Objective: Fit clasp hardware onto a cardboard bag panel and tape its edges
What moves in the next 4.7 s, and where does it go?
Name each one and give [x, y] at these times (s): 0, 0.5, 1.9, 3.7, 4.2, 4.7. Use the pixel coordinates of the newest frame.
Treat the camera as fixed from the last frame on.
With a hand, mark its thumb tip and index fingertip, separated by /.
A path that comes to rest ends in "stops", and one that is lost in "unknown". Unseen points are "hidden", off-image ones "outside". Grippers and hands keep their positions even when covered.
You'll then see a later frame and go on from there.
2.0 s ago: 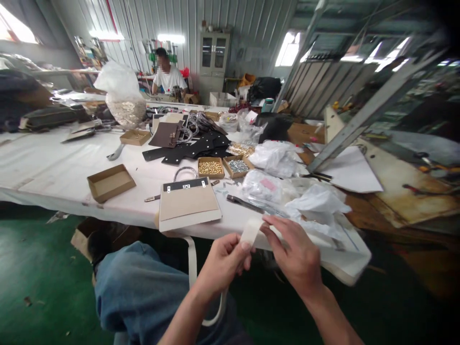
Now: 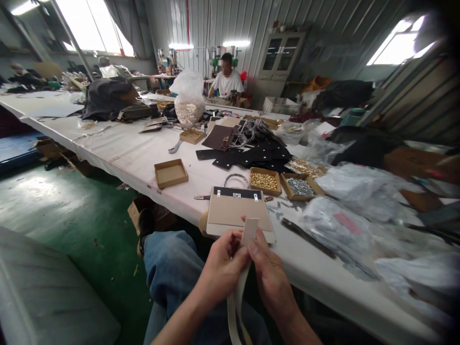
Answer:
long strip of tape with yellow backing: [247, 244] [205, 251] [207, 226] [208, 229] [206, 232] [204, 233]
left hand: [257, 248]/[257, 240] [223, 218]/[221, 226] [227, 193]/[224, 197] [224, 195]/[222, 200] [227, 195]/[223, 202] [234, 185]/[231, 195]
right hand: [250, 241]/[241, 223] [237, 238]/[232, 213] [238, 190]/[243, 181] [236, 193]/[236, 195] unknown

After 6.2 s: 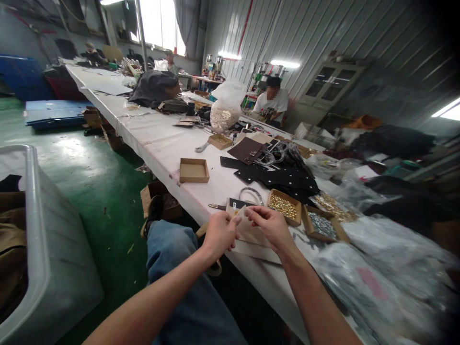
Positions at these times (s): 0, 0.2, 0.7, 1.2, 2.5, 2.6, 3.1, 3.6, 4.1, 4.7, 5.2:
bag panel with handle and clasps: [252, 233] [252, 233] [252, 233] [251, 233] [256, 231] [256, 233] [254, 229] [252, 230] [245, 224] [237, 221] [237, 221]
long strip of tape with yellow backing: [231, 224] [233, 223] [229, 215] [229, 215] [229, 216] [229, 215] [251, 246] [230, 251] [245, 252] [248, 240] [255, 251]
left hand: [242, 216]/[237, 227] [240, 215]/[238, 230] [239, 216]/[245, 233] [240, 211]/[244, 230] [241, 215]/[242, 225] [242, 217]/[244, 227] [256, 243]/[256, 260] [235, 252]/[236, 270] [252, 252]/[249, 266] [259, 243]/[254, 256] [269, 248]/[261, 241]
right hand: [247, 210]/[246, 211] [243, 207]/[242, 210] [238, 202]/[237, 204] [234, 202]/[237, 200] [236, 210]/[231, 203] [236, 210]/[231, 203] [230, 205]/[230, 201] [266, 221]/[282, 215] [262, 219]/[276, 216] [284, 226]/[273, 222] [266, 240]/[262, 237]

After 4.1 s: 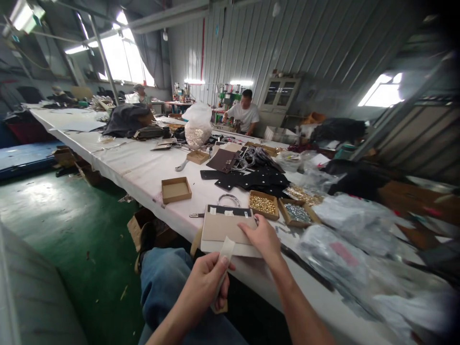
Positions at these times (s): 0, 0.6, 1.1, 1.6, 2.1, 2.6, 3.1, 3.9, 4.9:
bag panel with handle and clasps: [231, 230] [224, 229] [224, 229] [224, 229] [224, 229] [224, 229] [222, 228] stops
long strip of tape with yellow backing: [225, 255] [227, 244] [236, 252] [241, 241] [244, 228] [244, 229] [245, 229] [244, 230] [242, 236]
left hand: [228, 253]/[232, 268] [234, 243]/[235, 258] [245, 246]/[241, 242] [244, 237]/[246, 254] [248, 228]/[252, 238] [248, 231]/[252, 240] stops
right hand: [242, 222]/[255, 215] [253, 223]/[248, 221] [241, 239]/[241, 238] [246, 228]/[247, 231] [245, 213]/[247, 215] [244, 215]/[245, 216] [244, 215]/[246, 215] [241, 215]/[242, 214] [242, 222]/[241, 218]

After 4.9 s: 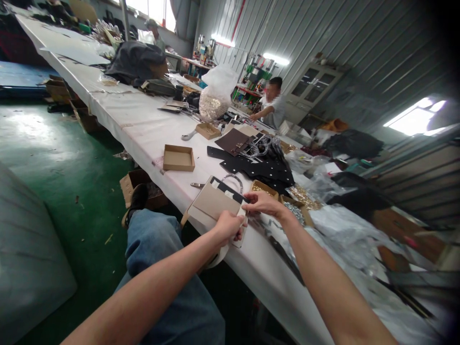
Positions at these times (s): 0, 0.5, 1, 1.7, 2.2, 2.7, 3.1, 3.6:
bag panel with handle and clasps: [216, 205] [217, 205] [219, 211] [224, 209] [227, 210] [228, 203] stops
long strip of tape with yellow backing: [240, 220] [245, 220] [226, 203] [222, 202] [221, 200] [212, 193] [204, 187] [203, 186]
left hand: [245, 216]/[247, 225] [255, 221]/[250, 234] [233, 208]/[231, 220] [223, 204]/[220, 215] [225, 200]/[220, 211] unknown
right hand: [243, 207]/[242, 203] [246, 208]/[250, 207] [243, 201]/[241, 198] [246, 204]/[244, 197] [245, 202]/[244, 198] [251, 197]/[248, 197] stops

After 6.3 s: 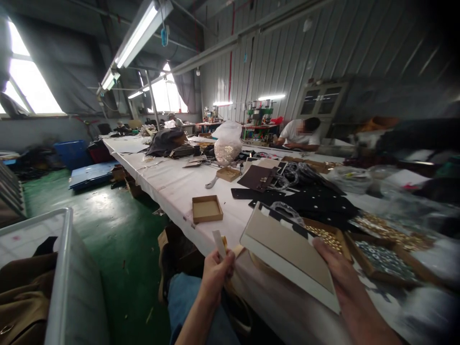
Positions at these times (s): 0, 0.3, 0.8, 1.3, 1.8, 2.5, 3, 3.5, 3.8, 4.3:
bag panel with handle and clasps: [287, 251] [278, 254] [270, 260] [273, 281] [273, 281] [273, 281] [273, 281] [273, 281] [274, 276] [283, 271]
long strip of tape with yellow backing: [220, 248] [221, 246] [225, 252] [226, 258] [226, 264] [234, 272] [243, 280] [221, 264] [216, 250] [211, 240]
right hand: [313, 238]/[308, 241] [301, 241]/[309, 240] [288, 244]/[290, 237] [242, 259]/[245, 242] [222, 255]/[221, 254] [232, 273]/[231, 268] [239, 270]/[238, 262] [261, 261]/[265, 248] [300, 258]/[310, 254] [303, 252]/[300, 252]

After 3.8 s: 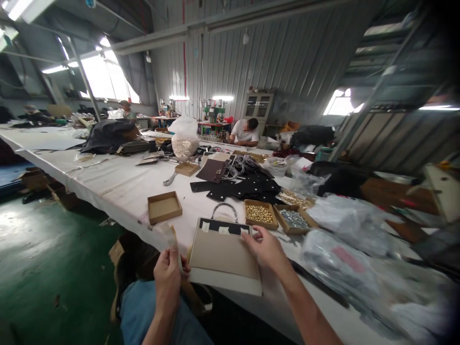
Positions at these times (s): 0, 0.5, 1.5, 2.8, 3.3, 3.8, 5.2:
bag panel with handle and clasps: [225, 254] [229, 248] [244, 249] [244, 254] stops
long strip of tape with yellow backing: [172, 246] [167, 237] [169, 243] [179, 243] [179, 247] hidden [171, 245]
right hand: [245, 233]/[252, 228] [246, 227]/[245, 228] [226, 262]/[223, 269] unknown

